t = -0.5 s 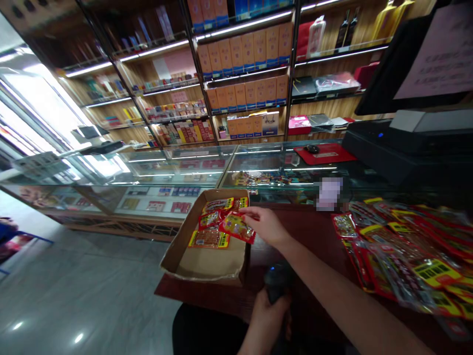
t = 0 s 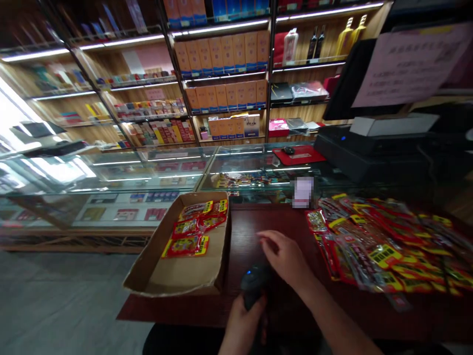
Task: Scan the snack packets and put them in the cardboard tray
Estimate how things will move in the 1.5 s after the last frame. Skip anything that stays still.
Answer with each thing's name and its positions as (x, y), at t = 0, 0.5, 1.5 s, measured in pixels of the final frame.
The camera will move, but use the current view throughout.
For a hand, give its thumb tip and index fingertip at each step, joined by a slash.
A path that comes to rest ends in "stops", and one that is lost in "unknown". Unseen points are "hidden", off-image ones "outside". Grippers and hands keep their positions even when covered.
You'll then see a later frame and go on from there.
clear packet of dark snack sticks: (347, 250) (361, 254) (294, 239)
right hand: (268, 241)/(259, 234) (353, 258)/(362, 244) (295, 239)/(291, 231)

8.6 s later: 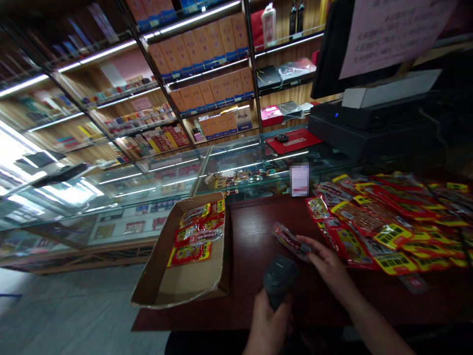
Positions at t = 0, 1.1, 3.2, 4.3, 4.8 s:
clear packet of dark snack sticks: (293, 243) (205, 231) (205, 231) hidden hidden
red snack packet with green filling: (349, 244) (342, 242) (294, 232) (204, 227) (204, 227)
right hand: (303, 252)/(295, 238) (351, 237)/(353, 230) (301, 238)/(299, 229) (295, 213)/(288, 205) (359, 222)/(366, 210)

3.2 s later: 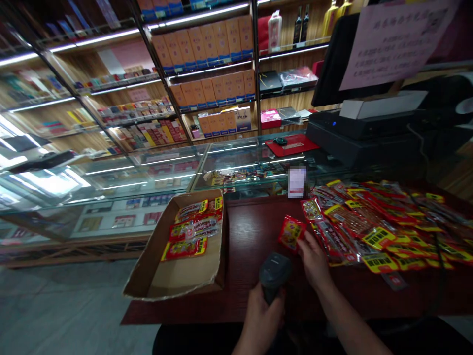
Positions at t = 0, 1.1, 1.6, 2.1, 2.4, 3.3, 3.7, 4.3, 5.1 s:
black handheld barcode scanner: (274, 274) (272, 274) (272, 271) (269, 273) (257, 271) stops
red snack packet with green filling: (292, 233) (204, 222) (204, 222) (204, 222) (204, 222) (204, 222) hidden hidden hidden
yellow-edged packet of orange spicy strips: (353, 223) (353, 223) (353, 223) (288, 237) (284, 238) (286, 238) (223, 216) (207, 222) (207, 222)
clear packet of dark snack sticks: hidden hidden hidden (335, 240) (335, 240) (335, 240) (335, 240) (335, 240) (289, 243)
left hand: (284, 292)/(282, 294) (285, 287)/(280, 288) (286, 284)/(278, 290) (283, 286)/(276, 291) (272, 284)/(264, 291) (271, 283)/(265, 290) (270, 286)/(266, 288) (269, 284)/(263, 291) (271, 284)/(264, 292)
right hand: (299, 238)/(298, 229) (296, 213)/(289, 206) (354, 225)/(362, 215) (299, 244)/(294, 228) (294, 245)/(293, 230) (294, 243)/(294, 229) (229, 218)/(225, 206) (293, 226)/(288, 217) (295, 249)/(288, 233)

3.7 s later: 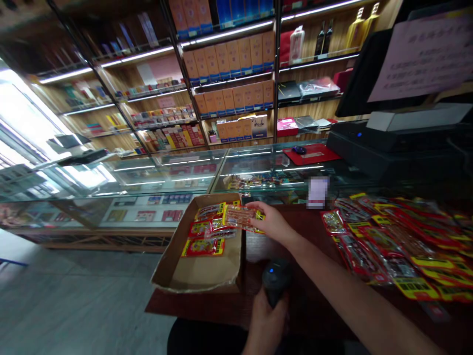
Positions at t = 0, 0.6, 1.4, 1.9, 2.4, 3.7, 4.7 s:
yellow-edged packet of orange spicy strips: (242, 218) (226, 223) stops
clear packet of dark snack sticks: (358, 256) (358, 256) (307, 253) (301, 253) (303, 253) (218, 226) hidden
right hand: (250, 220)/(246, 208) (314, 235)/(308, 225) (314, 258)/(307, 241) (314, 262)/(304, 245) (315, 262)/(304, 245) (230, 218)/(229, 205) (354, 260)/(355, 252)

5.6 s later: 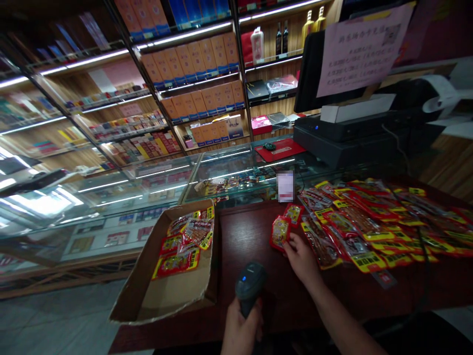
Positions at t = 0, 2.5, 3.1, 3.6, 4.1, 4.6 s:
black handheld barcode scanner: (250, 284) hidden (249, 283) (251, 283) (260, 282) (250, 290)
red snack packet with green filling: (280, 233) (190, 223) hidden hidden hidden hidden
small red snack packet: (293, 213) (293, 213) (281, 225) (274, 231) (274, 233) (267, 230)
right hand: (281, 239)/(282, 236) (206, 224)/(201, 215) (277, 239)/(274, 230) (275, 232)/(274, 214) (279, 223)/(271, 215) (271, 221)/(268, 213)

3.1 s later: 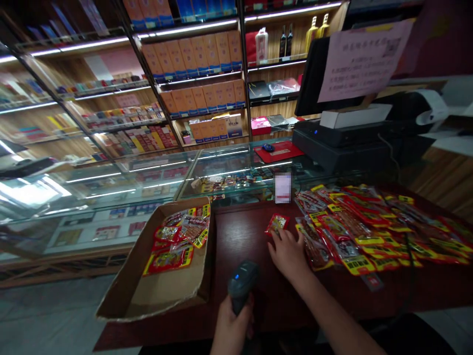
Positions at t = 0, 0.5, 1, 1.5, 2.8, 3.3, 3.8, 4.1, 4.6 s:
black handheld barcode scanner: (242, 283) (244, 283) (254, 282) (244, 290) (241, 303) (243, 284) stops
small red snack packet: (276, 226) (269, 232) (269, 234) (264, 231) (166, 258) (164, 253) stops
clear packet of dark snack sticks: hidden hidden hidden hidden hidden hidden (279, 227) (268, 246) (268, 248)
left hand: (254, 294)/(250, 303) (258, 296)/(251, 303) (264, 300)/(260, 309) (255, 297)/(252, 303) (253, 297)/(248, 304) (255, 296)/(251, 301) (256, 297)/(251, 300) (258, 303)/(251, 309) (255, 304)/(248, 309)
right hand: (272, 240)/(270, 231) (270, 233)/(271, 215) (276, 224)/(268, 216) (267, 222)/(265, 214) (177, 274)/(176, 271) (290, 224)/(290, 217) (287, 235)/(281, 231) (275, 244)/(268, 246) (278, 247)/(270, 250)

